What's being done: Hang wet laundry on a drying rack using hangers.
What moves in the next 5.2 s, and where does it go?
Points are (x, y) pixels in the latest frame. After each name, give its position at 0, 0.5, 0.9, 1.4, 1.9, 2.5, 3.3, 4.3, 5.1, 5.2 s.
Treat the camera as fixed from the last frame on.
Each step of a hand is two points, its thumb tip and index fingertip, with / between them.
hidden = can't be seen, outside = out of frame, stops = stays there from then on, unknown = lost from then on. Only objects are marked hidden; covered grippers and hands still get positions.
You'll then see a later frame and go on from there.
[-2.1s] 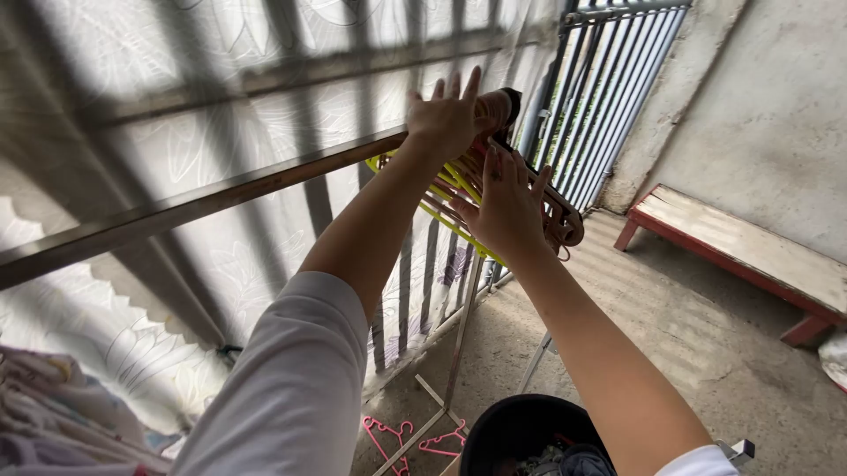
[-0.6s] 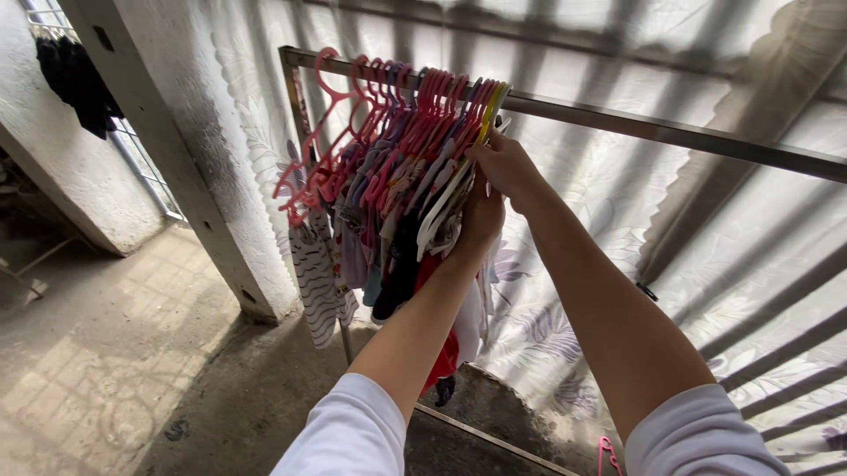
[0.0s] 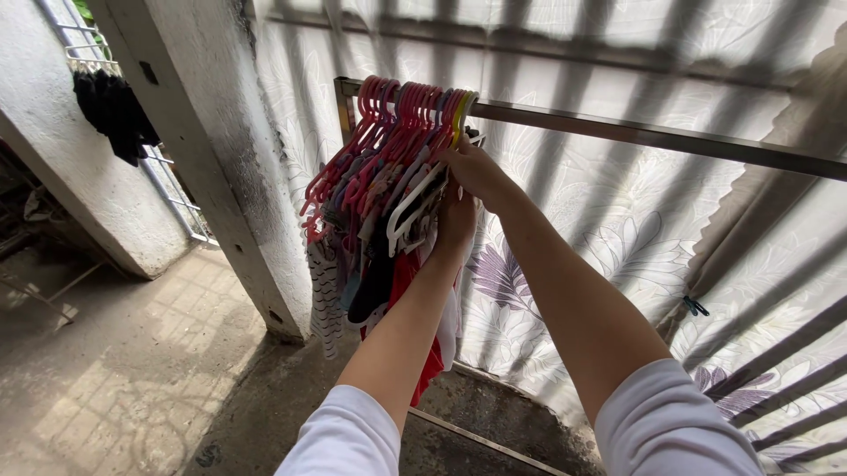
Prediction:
dark gray drawstring shorts: outside outside outside outside outside outside outside (722, 398) (798, 415) (801, 410)
bunch of clothes on hangers: (390, 212) (431, 252) stops
left hand: (472, 175)/(461, 156) (522, 215)/(509, 195) (659, 341)/(656, 327) outside outside outside outside (778, 303)/(793, 300) (665, 303)/(684, 304) (686, 315)/(710, 312)
right hand: (439, 154)/(441, 143) (547, 194)/(545, 185) (709, 358)/(701, 341) outside outside outside outside (779, 397)/(806, 392) outside outside

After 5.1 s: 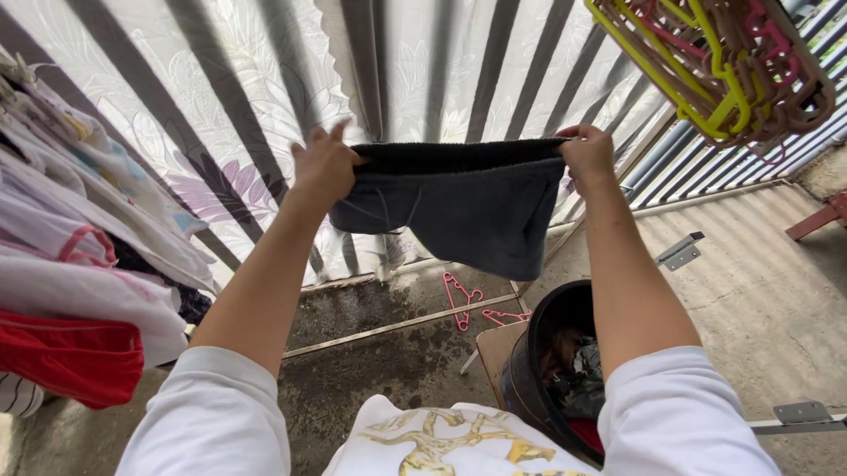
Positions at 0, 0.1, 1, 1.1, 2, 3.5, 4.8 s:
dark gray drawstring shorts: (457, 201) (461, 195) (489, 194) (494, 200) (401, 227) (362, 271) (130, 254)
yellow plastic hanger: (662, 73) (662, 73) (651, 35) (660, 29) (471, 111) (343, 184) outside
left hand: (343, 166)/(359, 157) (367, 167)/(384, 152) (505, 121)/(507, 116) (499, 122)/(500, 117) (389, 141)/(393, 139) (337, 177)/(325, 186) (68, 271)/(82, 243)
right hand: (557, 149)/(556, 137) (554, 149)/(553, 140) (672, 69)/(674, 71) (681, 58)/(688, 52) (464, 164)/(453, 159) (388, 191)/(394, 189) outside

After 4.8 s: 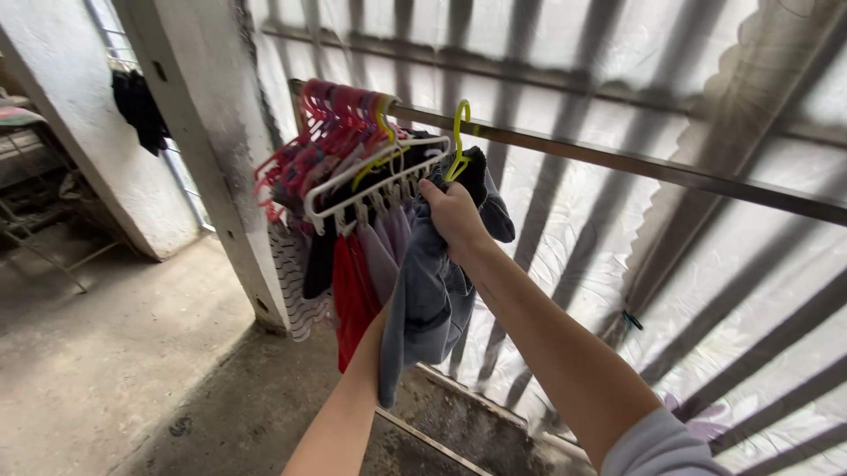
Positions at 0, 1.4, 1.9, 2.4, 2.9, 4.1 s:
dark gray drawstring shorts: (437, 271) (431, 247) stops
gray heart-patterned shorts: outside outside outside outside outside (703, 430)
yellow plastic hanger: (458, 156) hidden hidden hidden hidden (449, 176)
left hand: (393, 254)/(404, 242) (656, 456)/(661, 461) outside outside outside (613, 339)/(581, 314)
right hand: (424, 178)/(418, 190) (703, 454)/(693, 443) outside outside outside outside

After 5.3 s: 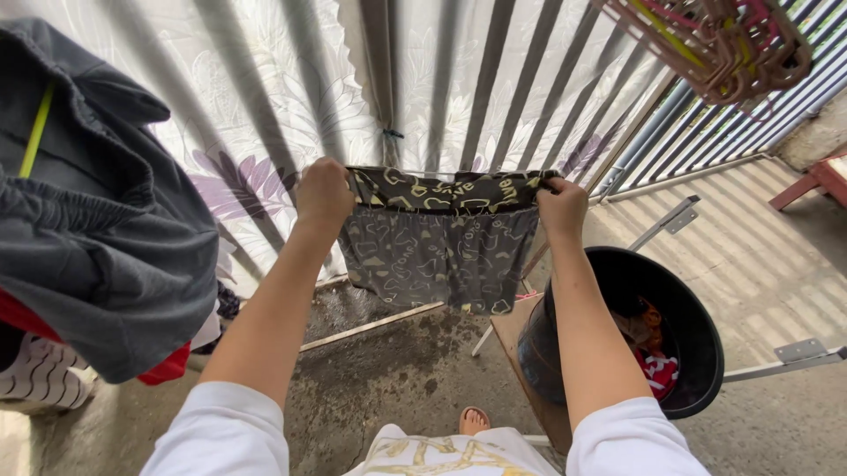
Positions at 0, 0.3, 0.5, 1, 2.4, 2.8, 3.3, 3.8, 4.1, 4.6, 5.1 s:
gray heart-patterned shorts: (443, 238) (478, 219) (488, 204) (492, 172) (420, 202) (391, 218) (404, 232) (315, 212) (147, 233) (70, 242) (417, 239)
brown plastic hanger: hidden hidden hidden outside (407, 120) (400, 153) (377, 143) (255, 94) (96, 56) (31, 55) (79, 101)
left hand: (344, 190)/(350, 185) (419, 186)/(408, 142) (452, 143)/(447, 105) (459, 126)/(459, 106) (349, 123)/(341, 93) (272, 186)/(265, 167) (306, 150)/(302, 169) (232, 136)/(212, 124) (129, 95)/(145, 93) (108, 146)/(69, 116) (262, 157)/(265, 150)
right hand: (540, 190)/(541, 177) (544, 188)/(531, 190) (564, 140)/(552, 135) (648, 21)/(651, 22) (425, 186)/(427, 183) (465, 154)/(454, 145) (429, 140)/(420, 133) (331, 132)/(323, 131) (139, 101)/(153, 103) (68, 106)/(73, 113) (286, 131)/(274, 131)

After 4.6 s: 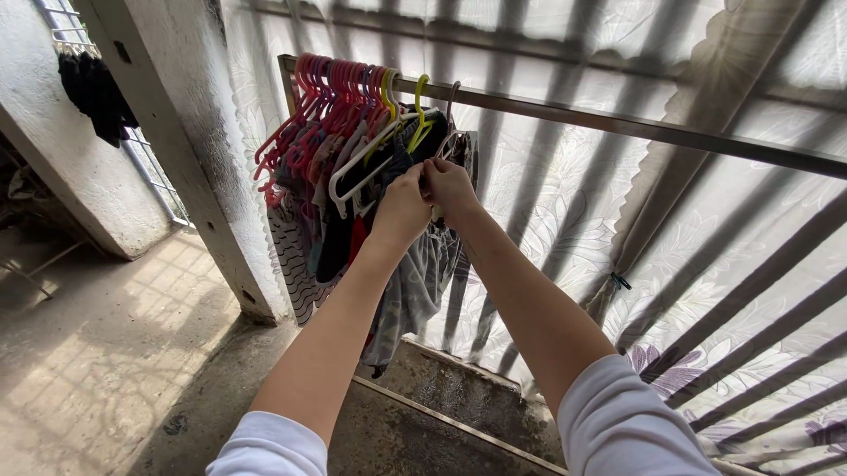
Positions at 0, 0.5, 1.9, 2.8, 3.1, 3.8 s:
gray heart-patterned shorts: (421, 271) (418, 215) stops
brown shorts: outside outside outside outside outside (567, 357)
brown plastic hanger: (450, 139) (459, 170) stops
left hand: (429, 193)/(423, 165) (513, 254)/(519, 251) outside outside (753, 416)/(746, 416) (499, 247)/(500, 250)
right hand: (424, 159)/(420, 161) (541, 245)/(530, 238) outside outside outside (676, 372)/(679, 358)

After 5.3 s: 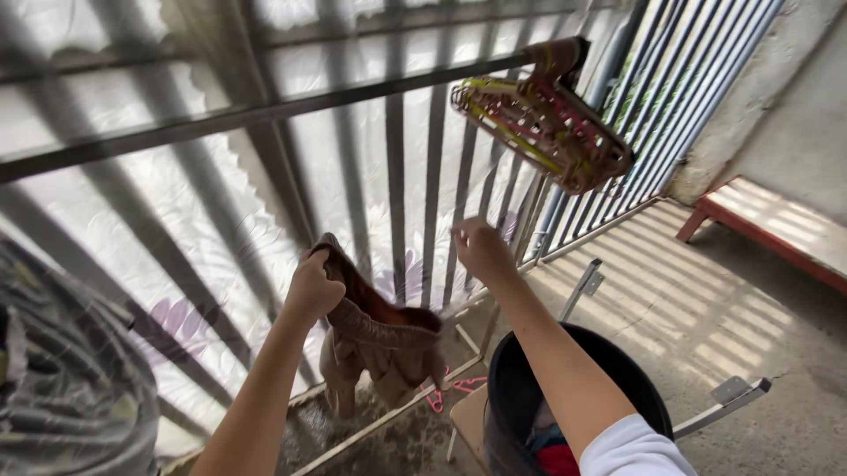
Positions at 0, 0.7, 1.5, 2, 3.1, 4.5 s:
brown shorts: (377, 341) (358, 338) (325, 335) (280, 389) (358, 382) (325, 377)
brown plastic hanger: hidden (518, 109) (386, 215) (302, 306) (319, 299) (289, 291)
left hand: (330, 286)/(323, 249) (330, 266)/(322, 232) (306, 263)/(294, 225) (219, 302)/(201, 262) (251, 338)/(237, 335) (259, 324)/(245, 326)
right hand: (456, 238)/(454, 229) (526, 114)/(533, 116) (405, 233)/(400, 237) (321, 361)/(308, 354) (342, 300)/(354, 300) (416, 271)/(414, 266)

